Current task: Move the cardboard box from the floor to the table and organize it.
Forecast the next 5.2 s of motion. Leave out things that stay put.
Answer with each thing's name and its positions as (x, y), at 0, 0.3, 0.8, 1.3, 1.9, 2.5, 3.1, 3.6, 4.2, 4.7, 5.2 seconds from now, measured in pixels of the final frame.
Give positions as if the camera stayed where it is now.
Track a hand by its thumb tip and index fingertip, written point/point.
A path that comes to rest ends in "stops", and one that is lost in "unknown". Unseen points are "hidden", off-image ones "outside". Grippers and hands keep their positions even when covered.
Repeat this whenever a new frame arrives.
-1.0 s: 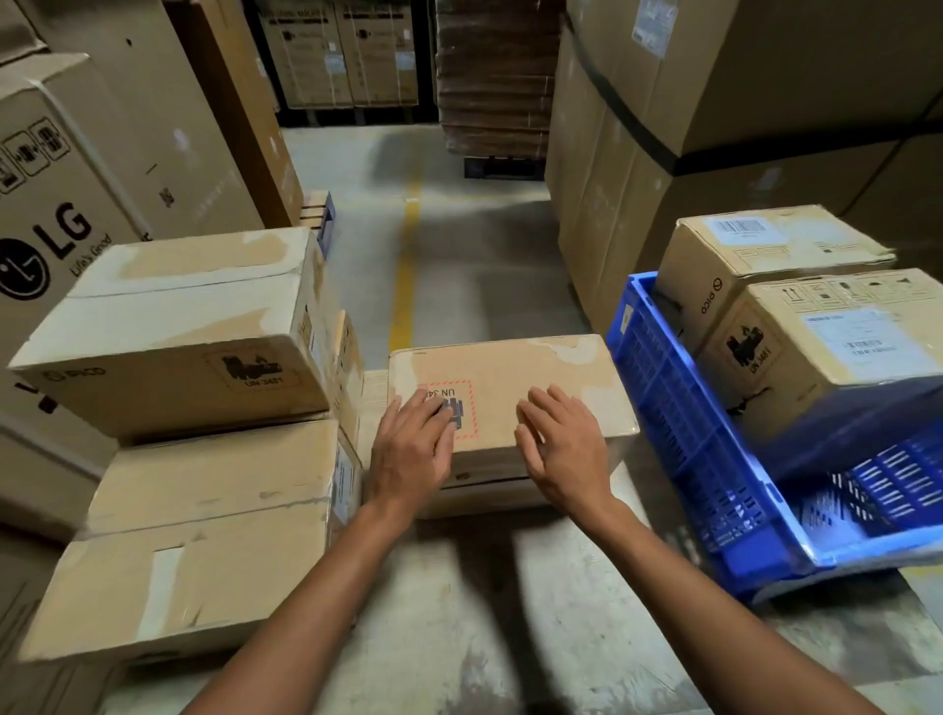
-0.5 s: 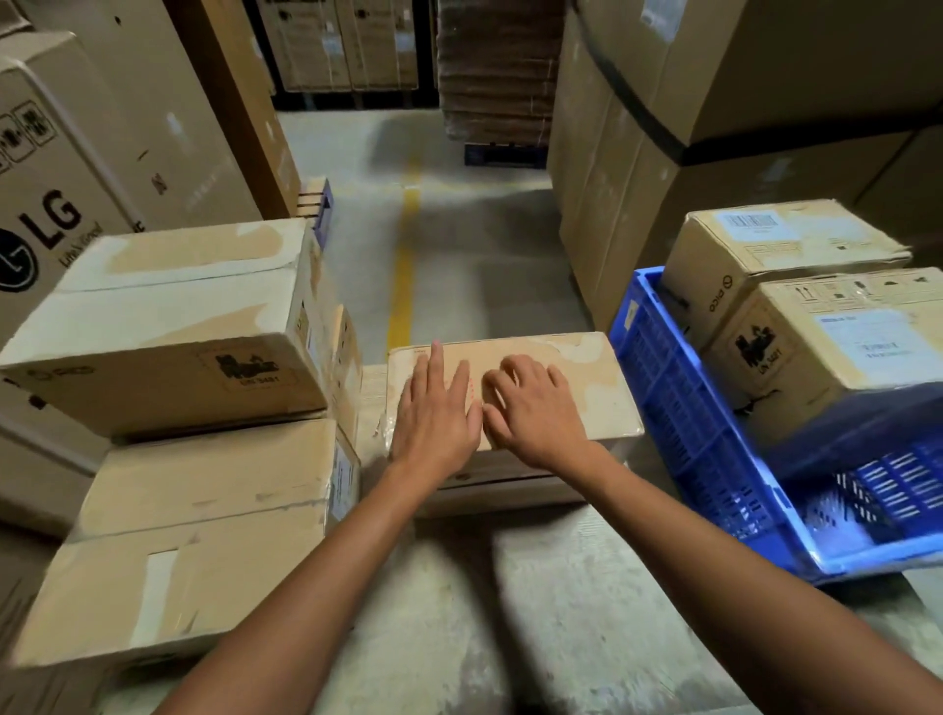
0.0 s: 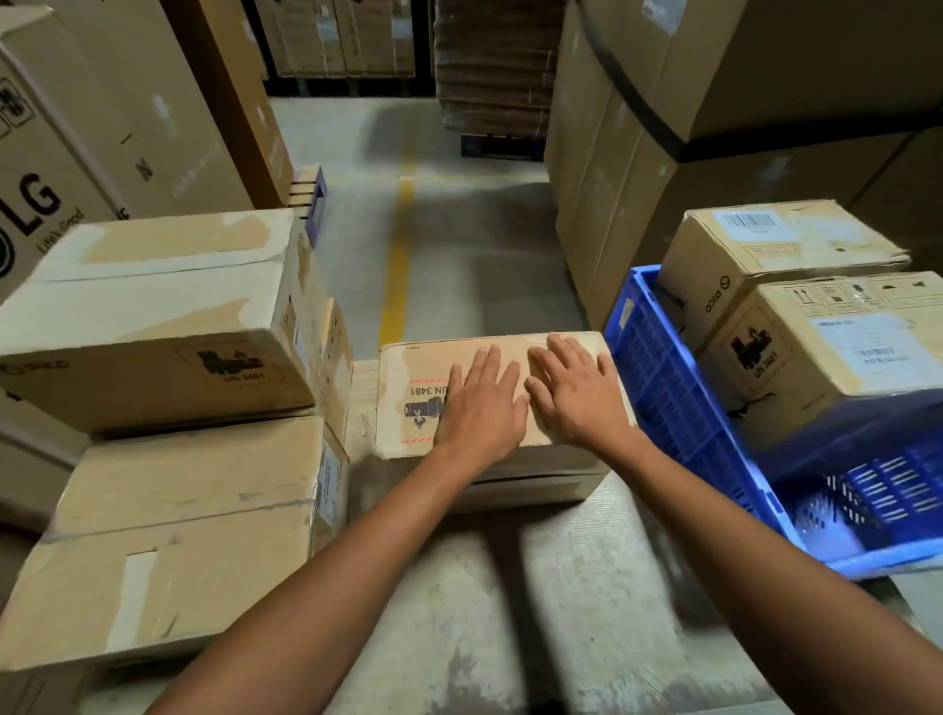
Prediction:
taped brown PICO cardboard box: (501, 413) (501, 413) (501, 416) (506, 372) (472, 455) (459, 436) (465, 438) (468, 434) (469, 418) (490, 459) (479, 455)
left hand: (523, 390)/(511, 356) (528, 400)/(522, 400) (455, 392)/(425, 368) (424, 396)/(395, 378) (412, 359)/(413, 320) (439, 444)/(447, 428) (450, 398)/(448, 359) (432, 333)/(435, 330) (341, 334)/(396, 325) (419, 448)/(441, 455) (388, 380)/(446, 400)
right hand: (531, 375)/(534, 351) (543, 376)/(545, 374) (575, 398)/(612, 389) (564, 312)/(591, 283) (521, 358)/(510, 338) (480, 444)/(477, 426) (462, 405)/(473, 390) (463, 350)/(482, 316) (584, 314)/(534, 331) (565, 419)/(544, 460) (561, 378)/(508, 420)

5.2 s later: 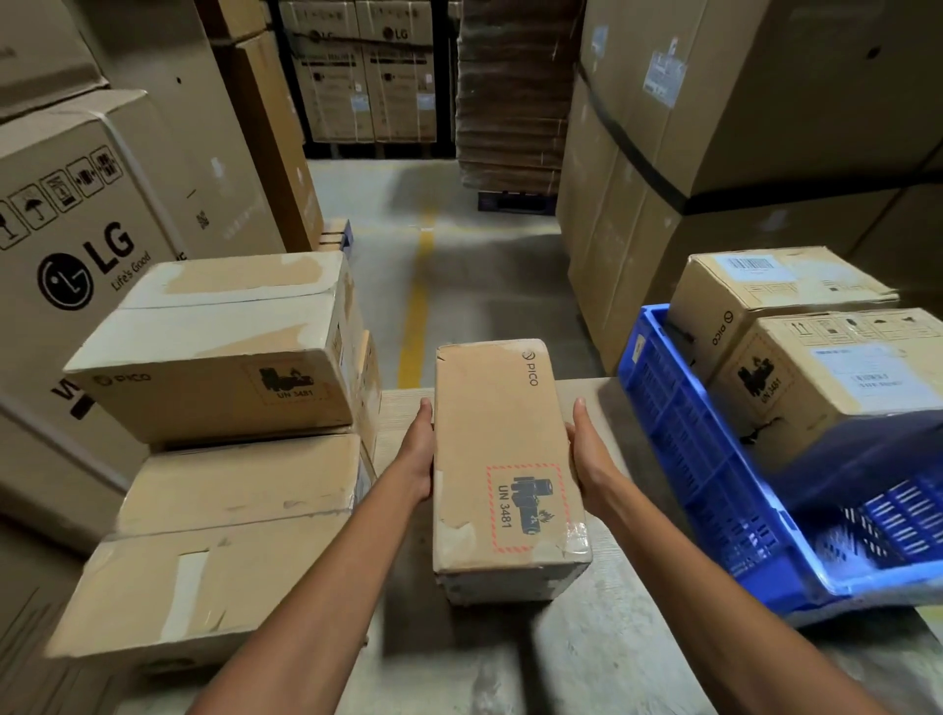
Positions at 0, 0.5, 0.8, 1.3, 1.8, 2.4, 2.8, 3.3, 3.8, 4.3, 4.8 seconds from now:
taped brown PICO cardboard box: (504, 469) (503, 440) (503, 439) (500, 437) (504, 437) (508, 436) (562, 435) (588, 423) (470, 483) (195, 575) (142, 515)
left hand: (422, 398)/(474, 419) (421, 408)/(458, 413) (434, 402)/(439, 390) (498, 430)/(494, 413) (485, 372)/(484, 369) (436, 367)/(447, 364) (552, 384)/(537, 360) (506, 389)/(475, 386) (348, 422)/(305, 401) (26, 534)/outside (32, 478)/(10, 463)
right hand: (580, 398)/(531, 438) (587, 395)/(539, 427) (567, 387)/(560, 381) (509, 438)/(519, 431) (494, 383)/(507, 378) (497, 381)/(502, 384) (575, 375)/(600, 348) (687, 405)/(687, 371) (610, 457)/(593, 431) (327, 531)/(326, 476) (234, 498)/(249, 452)

